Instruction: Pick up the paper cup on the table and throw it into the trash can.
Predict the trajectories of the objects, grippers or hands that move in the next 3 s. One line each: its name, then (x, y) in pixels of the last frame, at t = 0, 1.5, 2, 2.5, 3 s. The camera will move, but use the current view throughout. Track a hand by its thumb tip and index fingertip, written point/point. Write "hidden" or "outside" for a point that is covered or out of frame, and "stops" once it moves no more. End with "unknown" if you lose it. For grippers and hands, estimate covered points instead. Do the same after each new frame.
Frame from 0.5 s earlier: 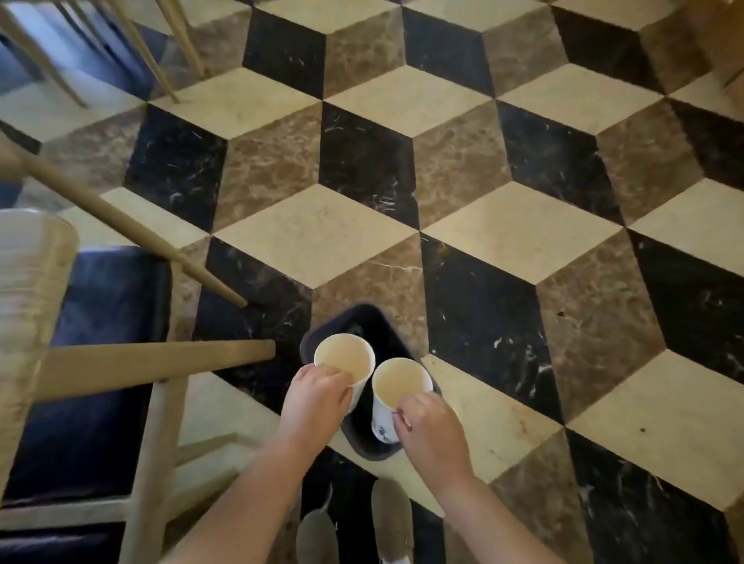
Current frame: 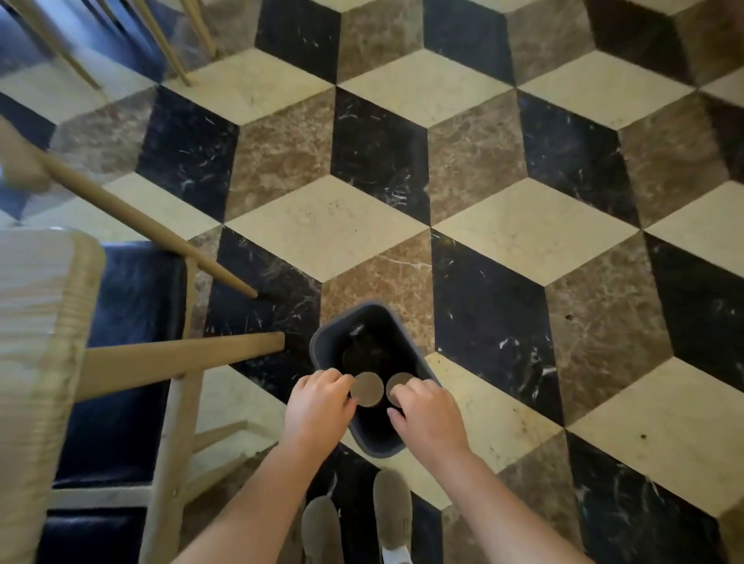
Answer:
white paper cup: hidden hidden outside outside (151, 428)
right hand: (385, 399)/(390, 389) outside outside outside (199, 508)/(185, 531)

